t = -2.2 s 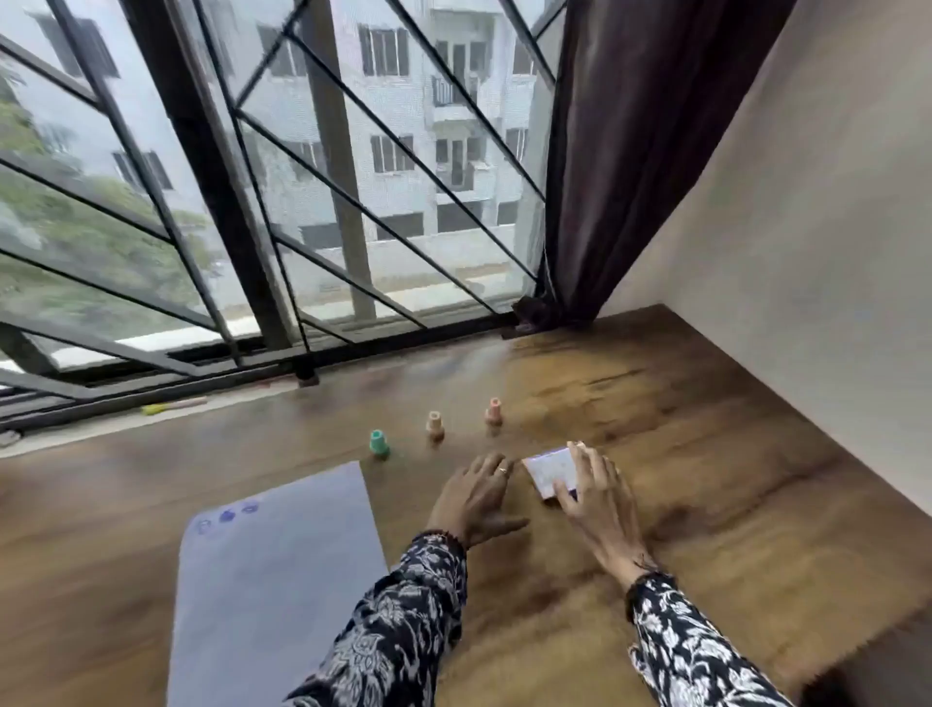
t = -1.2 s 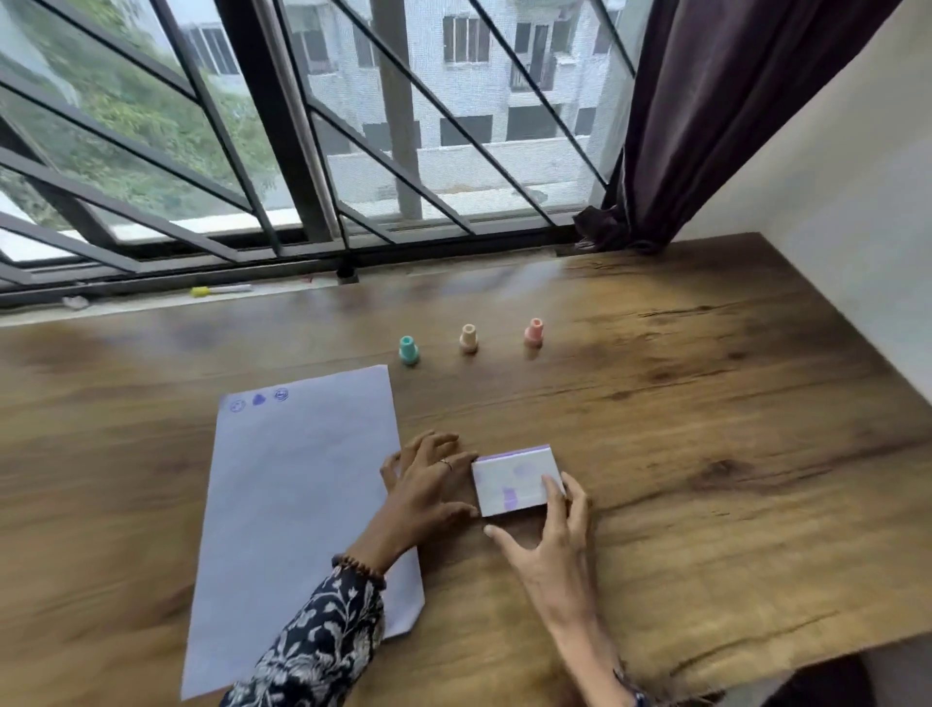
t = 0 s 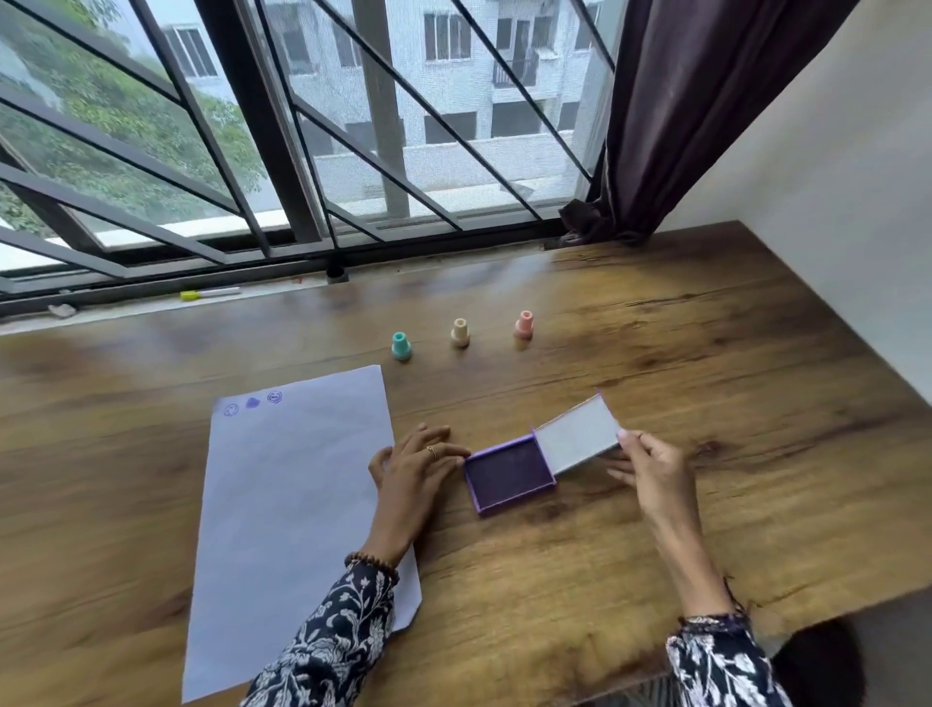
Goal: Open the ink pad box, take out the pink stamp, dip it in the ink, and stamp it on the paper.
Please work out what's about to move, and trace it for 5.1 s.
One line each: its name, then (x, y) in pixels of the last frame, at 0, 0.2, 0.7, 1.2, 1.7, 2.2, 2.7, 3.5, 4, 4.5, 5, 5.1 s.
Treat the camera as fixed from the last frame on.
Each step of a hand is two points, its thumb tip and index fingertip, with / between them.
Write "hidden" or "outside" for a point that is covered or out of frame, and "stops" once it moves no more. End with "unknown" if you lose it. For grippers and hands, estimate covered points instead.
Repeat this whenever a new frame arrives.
purple ink pad: (508, 474) (507, 476) (504, 478) (504, 478) (504, 478) (504, 478) (488, 481) (503, 473) stops
pink stamp: (524, 324) (524, 324) (525, 320) (515, 353) (506, 407) (516, 458) (481, 452) (362, 432) (284, 389) (289, 382) (304, 373) (341, 381)
pink stamp cap with yellow smiley: hidden hidden hidden (503, 362) (455, 416) (446, 436) stops
left hand: (455, 456)/(467, 448) (463, 453)/(467, 455) (517, 348)/(526, 346) (506, 363)/(510, 356) (464, 420)/(458, 407) (463, 462)/(454, 421) (486, 511)/(468, 448) (278, 470)/(265, 436) (234, 453)/(222, 397) (232, 451)/(220, 396) (209, 448)/(215, 395) (226, 441)/(212, 392)
right hand: (620, 435)/(601, 439) (617, 443)/(614, 454) (529, 324)/(529, 306) (515, 360)/(515, 344) (522, 407)/(506, 409) (518, 458)/(515, 449) (477, 434)/(478, 441) (357, 429)/(356, 426) (287, 383)/(296, 386) (298, 375)/(308, 390) (303, 373)/(303, 374) (345, 381)/(341, 378)

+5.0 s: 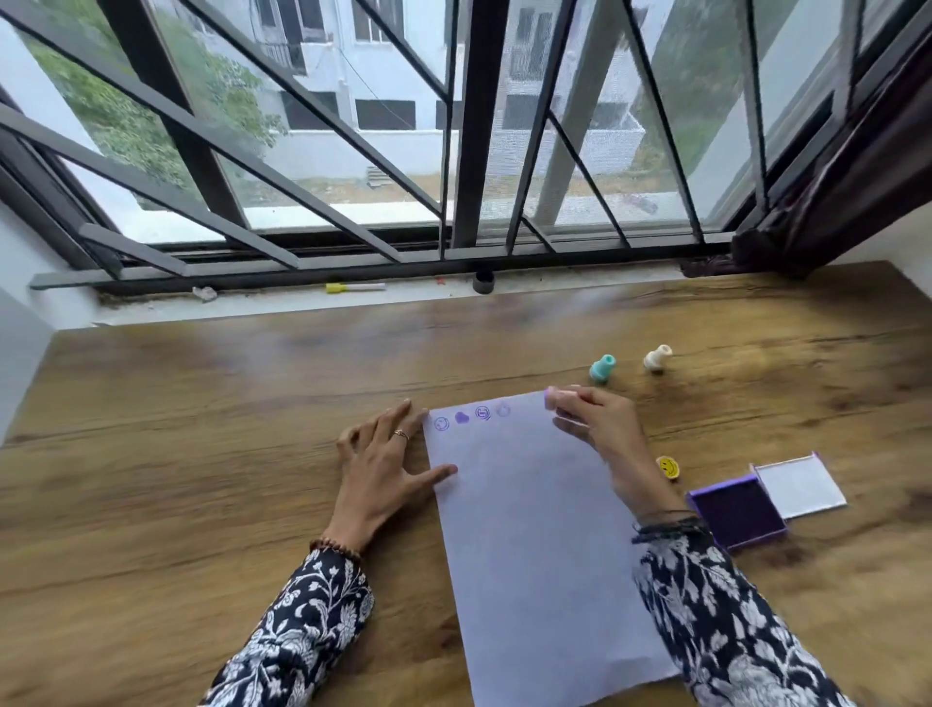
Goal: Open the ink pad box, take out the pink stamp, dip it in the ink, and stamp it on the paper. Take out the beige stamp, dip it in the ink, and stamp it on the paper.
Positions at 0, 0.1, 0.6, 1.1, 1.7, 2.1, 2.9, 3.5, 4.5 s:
pink stamp: (558, 398) (605, 411) (755, 444) (741, 441) (745, 427) (734, 397) (720, 353) stops
beige stamp: (657, 357) (657, 357) (657, 357) (657, 357) (657, 357) (657, 357) (657, 357) (672, 358) (787, 500)
pink stamp cap with yellow smiley: (667, 468) (667, 468) (666, 466) (699, 439) (719, 427) (719, 406) hidden hidden hidden
left hand: (452, 468)/(424, 407) (458, 460)/(425, 403) (679, 469)/(681, 435) (716, 439)/(720, 432) (730, 429)/(728, 419) (737, 414)/(730, 397) (705, 377)/(698, 381) (661, 365)/(666, 362) (674, 471)/(675, 447)
right hand: (549, 396)/(548, 396) (602, 409)/(598, 406) (752, 442)/(750, 436) (734, 454)/(744, 432) (749, 431)/(742, 414) (740, 413)/(733, 396) (712, 375)/(717, 371) (666, 372)/(668, 348) (784, 489)/(789, 488)

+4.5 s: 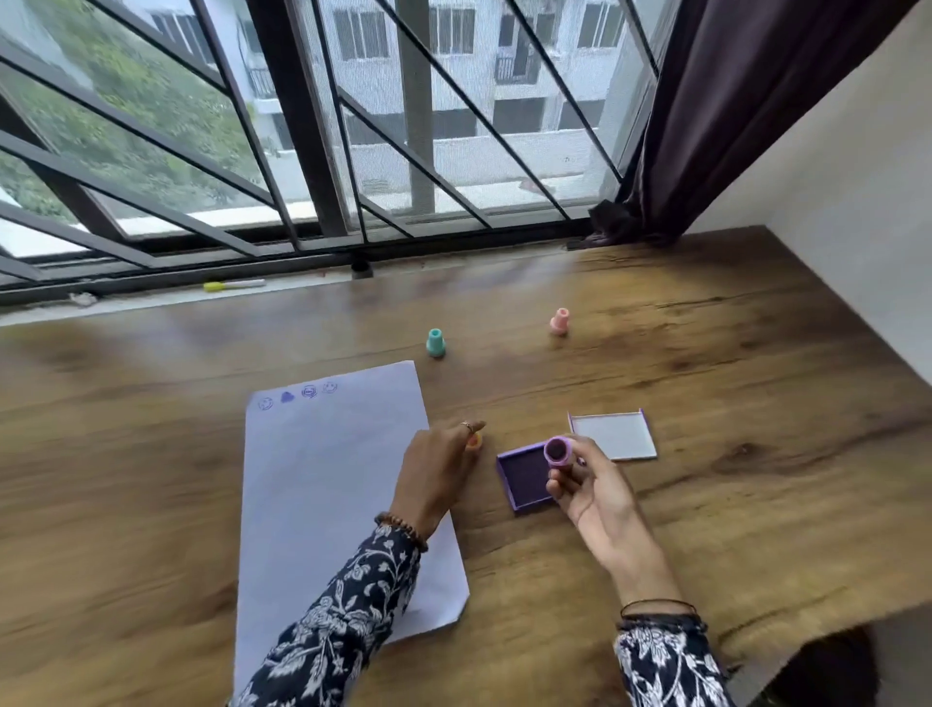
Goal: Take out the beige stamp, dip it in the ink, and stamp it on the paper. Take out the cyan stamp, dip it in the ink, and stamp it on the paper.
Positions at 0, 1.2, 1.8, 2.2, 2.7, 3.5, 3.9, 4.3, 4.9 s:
beige stamp: (559, 452) (530, 480) (390, 419) (358, 375) (354, 374) (419, 387) (520, 448) (547, 466) (533, 476)
left hand: (476, 434)/(485, 412) (521, 504)/(503, 444) (353, 479)/(322, 411) (271, 464)/(256, 389) (286, 461)/(253, 389) (304, 442)/(282, 383) (475, 460)/(478, 416) (524, 509)/(509, 435) (527, 505)/(511, 437)
right hand: (565, 442)/(560, 440) (537, 469)/(527, 469) (384, 418)/(389, 421) (357, 372)/(363, 379) (354, 368)/(364, 374) (414, 382)/(410, 385) (521, 444)/(518, 440) (541, 465)/(546, 461) (540, 467)/(532, 463)

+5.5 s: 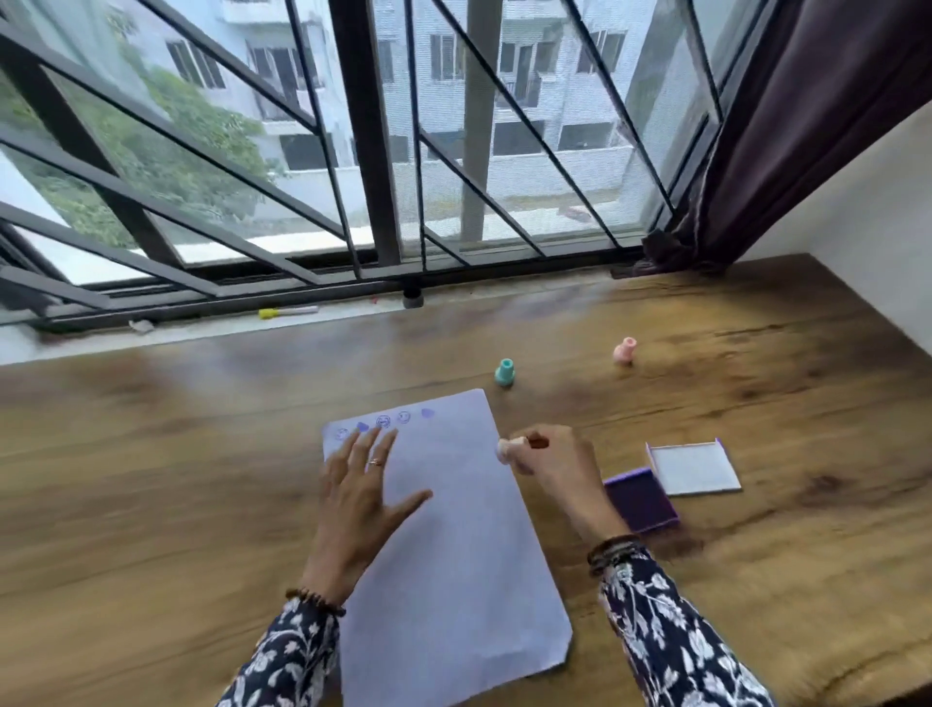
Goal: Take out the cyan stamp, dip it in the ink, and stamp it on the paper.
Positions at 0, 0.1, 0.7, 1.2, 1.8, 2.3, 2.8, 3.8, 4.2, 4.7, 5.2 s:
purple ink pad: (641, 500) (641, 500) (641, 500) (641, 500) (641, 500) (624, 504) (625, 506) (626, 505) (629, 504) (621, 502) (621, 507)
beige stamp: (511, 449) (481, 426) (441, 401) (452, 390) (606, 431) (657, 468) (661, 487) (667, 506) (688, 467) (644, 508) (589, 447)
left hand: (434, 488)/(390, 424) (391, 488)/(341, 417) (367, 491)/(316, 417) (367, 489)/(314, 415) (530, 490)/(520, 438) (620, 529)/(592, 465) (626, 542)/(596, 469) (623, 537)/(596, 470) (623, 537)/(595, 471) (623, 537)/(597, 472) (487, 503)/(461, 441)
right hand: (500, 452)/(509, 463) (472, 431)/(483, 440) (445, 398)/(451, 406) (445, 395)/(456, 403) (613, 428)/(607, 420) (665, 470)/(658, 460) (666, 476)/(669, 480) (666, 506)/(659, 499) (694, 447)/(685, 454) (632, 501)/(644, 502) (605, 445)/(592, 447)

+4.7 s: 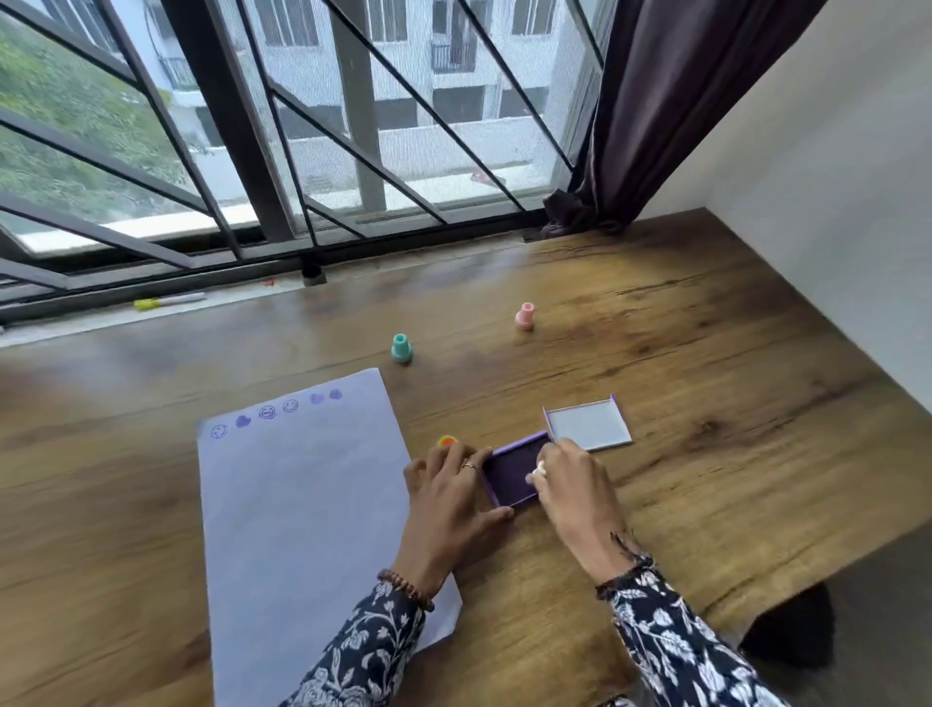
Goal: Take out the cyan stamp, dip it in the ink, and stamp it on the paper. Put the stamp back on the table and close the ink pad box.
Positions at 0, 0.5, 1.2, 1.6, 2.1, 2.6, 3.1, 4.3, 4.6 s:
beige stamp: (537, 472) (464, 419) (357, 387) (353, 388) (450, 374) (530, 423) (490, 403) (479, 333) (474, 327)
stamp cap with red heart on yellow: (447, 443) (447, 443) (447, 443) (447, 443) (447, 443) (455, 448) (462, 402) hidden hidden
left hand: (517, 503)/(494, 442) (377, 487)/(347, 425) (284, 498)/(226, 420) (272, 501)/(229, 424) (287, 489)/(231, 417) (461, 440)/(467, 429) (459, 408)/(463, 385) (482, 338)/(481, 329) (476, 342)/(476, 324)
right hand: (525, 467)/(538, 466) (474, 417)/(463, 420) (355, 378)/(357, 379) (357, 380)/(353, 380) (448, 371)/(441, 365) (535, 421)/(527, 419) (487, 415)/(490, 390) (476, 339)/(472, 329) (475, 336)/(479, 320)

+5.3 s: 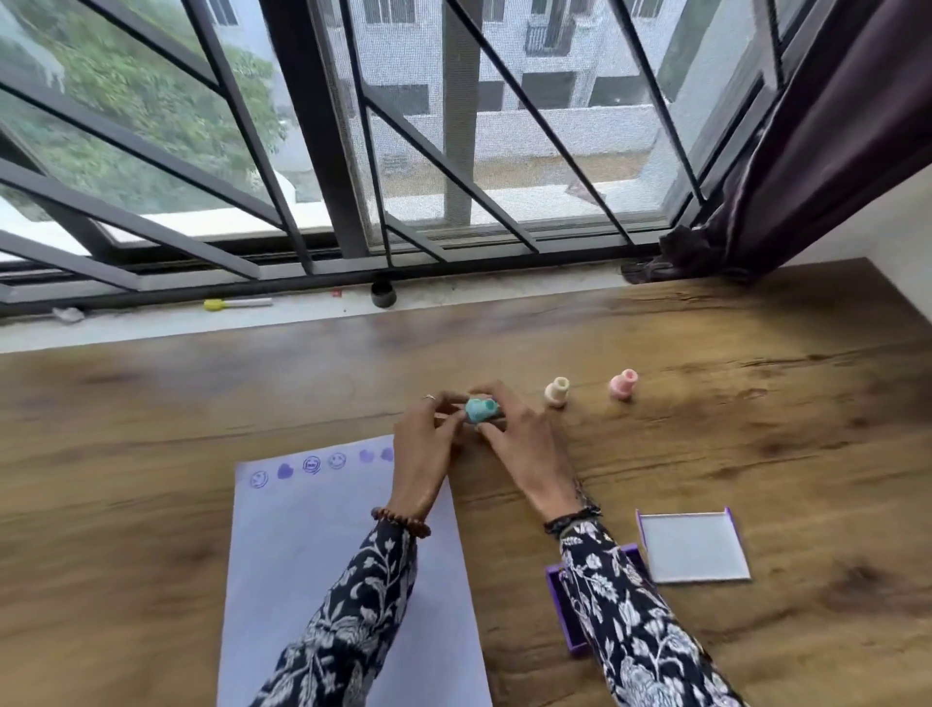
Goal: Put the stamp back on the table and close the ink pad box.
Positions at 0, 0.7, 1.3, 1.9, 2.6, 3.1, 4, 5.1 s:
purple ink pad: (580, 605) (580, 605) (600, 601) (596, 593) (590, 602) stops
cyan stamp: (482, 408) (600, 544) (651, 606) (629, 594) (373, 577) (251, 509) (267, 495) (579, 555)
cyan stamp cap with yellow sticker: hidden (504, 510) (499, 538) stops
left hand: (464, 412)/(474, 403) (514, 532)/(522, 503) (583, 654)/(553, 535) (581, 637)/(551, 542) (279, 604)/(266, 548) (243, 559)/(240, 471) (238, 556)/(232, 470) (504, 555)/(494, 530)
right hand: (478, 423)/(471, 390) (619, 538)/(600, 548) (645, 613)/(642, 594) (643, 591)/(628, 582) (373, 577)/(357, 581) (239, 514)/(257, 489) (257, 498)/(256, 494) (575, 555)/(571, 541)

